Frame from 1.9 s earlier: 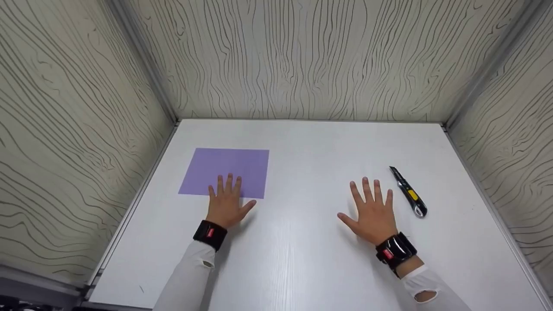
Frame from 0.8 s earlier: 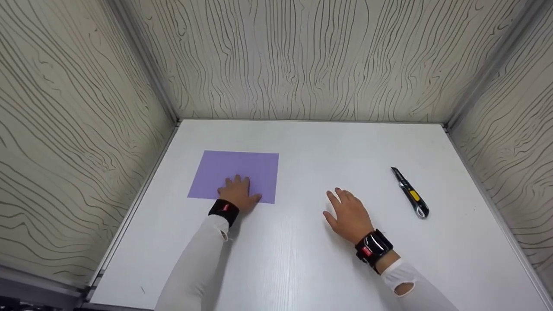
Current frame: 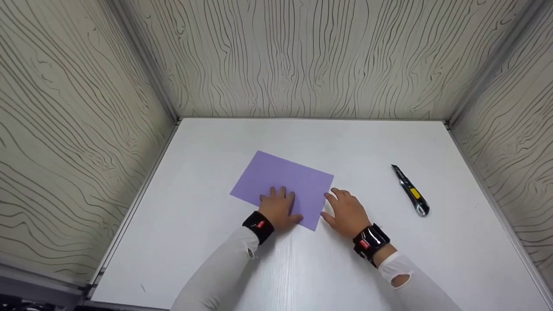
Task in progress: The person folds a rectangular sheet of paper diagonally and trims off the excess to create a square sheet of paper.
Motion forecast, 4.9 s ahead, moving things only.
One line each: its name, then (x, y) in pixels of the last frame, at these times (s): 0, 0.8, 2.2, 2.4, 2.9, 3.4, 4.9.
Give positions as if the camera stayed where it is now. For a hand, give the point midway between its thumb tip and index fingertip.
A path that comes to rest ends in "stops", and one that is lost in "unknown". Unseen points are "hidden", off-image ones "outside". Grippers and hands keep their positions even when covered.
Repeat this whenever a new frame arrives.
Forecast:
purple sheet of paper: (283, 186) (312, 196) (312, 195) (312, 196) (311, 192) (310, 192) (305, 188)
left hand: (304, 213) (322, 227) (301, 221) (299, 220) (296, 215) (296, 214) (324, 211)
right hand: (331, 211) (332, 231) (335, 228) (335, 226) (353, 203) (362, 202) (358, 205)

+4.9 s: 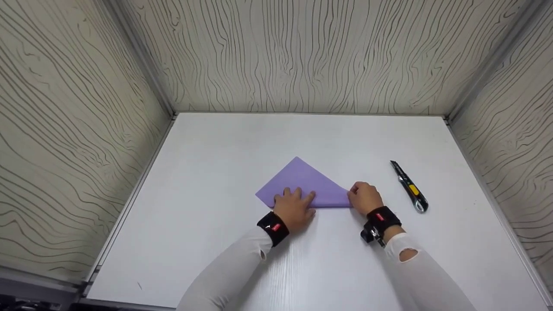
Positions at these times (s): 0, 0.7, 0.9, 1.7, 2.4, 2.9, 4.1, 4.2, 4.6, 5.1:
left hand: (322, 207) (321, 210) (321, 210) (320, 207) (318, 207) (318, 207) (319, 206) (318, 207) (314, 215) (315, 223)
right hand: (356, 201) (353, 196) (345, 199) (333, 221) (333, 221) (331, 211) (333, 206) stops

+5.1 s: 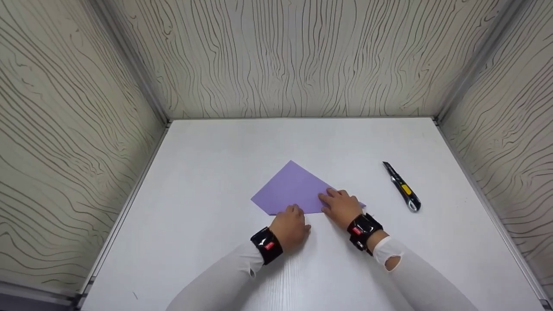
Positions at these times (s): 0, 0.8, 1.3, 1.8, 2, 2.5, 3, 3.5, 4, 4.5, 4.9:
purple sheet of paper: (299, 190) (298, 190) (299, 190) (298, 190) (298, 191) (298, 190) (298, 190) (298, 191) (299, 190) (305, 195) (315, 204)
left hand: (311, 225) (322, 227) (325, 229) (327, 228) (327, 228) (327, 228) (328, 229) (326, 227) (324, 223) (315, 215) (318, 219)
right hand: (327, 209) (327, 214) (335, 224) (336, 225) (337, 225) (344, 224) (350, 223) (352, 222) (353, 228) (348, 248) (337, 222)

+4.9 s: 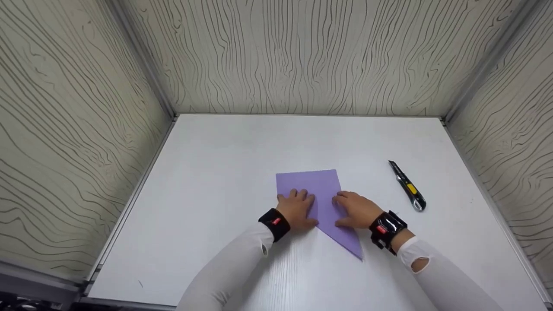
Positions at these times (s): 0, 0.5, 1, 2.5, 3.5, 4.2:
purple sheet of paper: (320, 200) (324, 205) (323, 205) (323, 189) (328, 189) (330, 193)
left hand: (322, 215) (324, 218) (324, 218) (299, 189) stops
right hand: (341, 219) (341, 200) (340, 201) (346, 185) stops

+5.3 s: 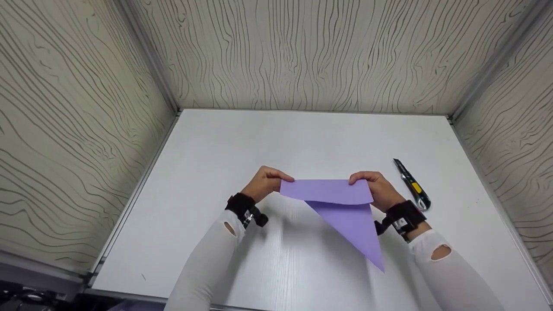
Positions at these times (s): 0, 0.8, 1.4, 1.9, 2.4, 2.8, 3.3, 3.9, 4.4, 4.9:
purple sheet of paper: (340, 206) (333, 208) (334, 208) (332, 210) (329, 212) (335, 212) (334, 212) (328, 210) (326, 207) (319, 205)
left hand: (296, 189) (300, 188) (303, 195) (314, 197) (318, 198) (324, 197) (327, 196) (317, 195) (307, 192) (295, 186)
right hand: (359, 191) (351, 191) (354, 194) (351, 196) (347, 200) (336, 198) (331, 198) (335, 197) (342, 196) (347, 195)

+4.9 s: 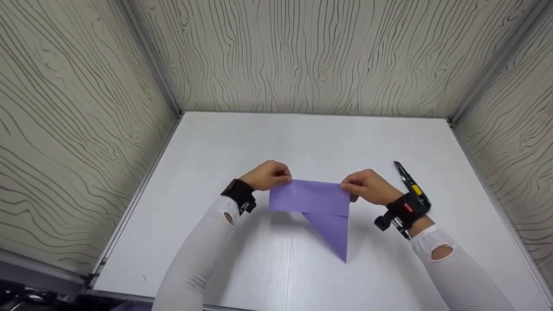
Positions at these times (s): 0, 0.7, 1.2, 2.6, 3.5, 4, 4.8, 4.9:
purple sheet of paper: (320, 206) (323, 207) (327, 210) (326, 186) (325, 190) stops
black and yellow utility knife: (413, 187) (413, 187) (413, 187) (413, 187) (413, 187) (411, 185) (402, 180) (396, 179)
left hand: (296, 188) (292, 189) (292, 190) (324, 212) (321, 217) stops
right hand: (347, 197) (351, 197) (348, 203) (353, 198) (369, 194) (416, 189) (409, 191) (404, 190)

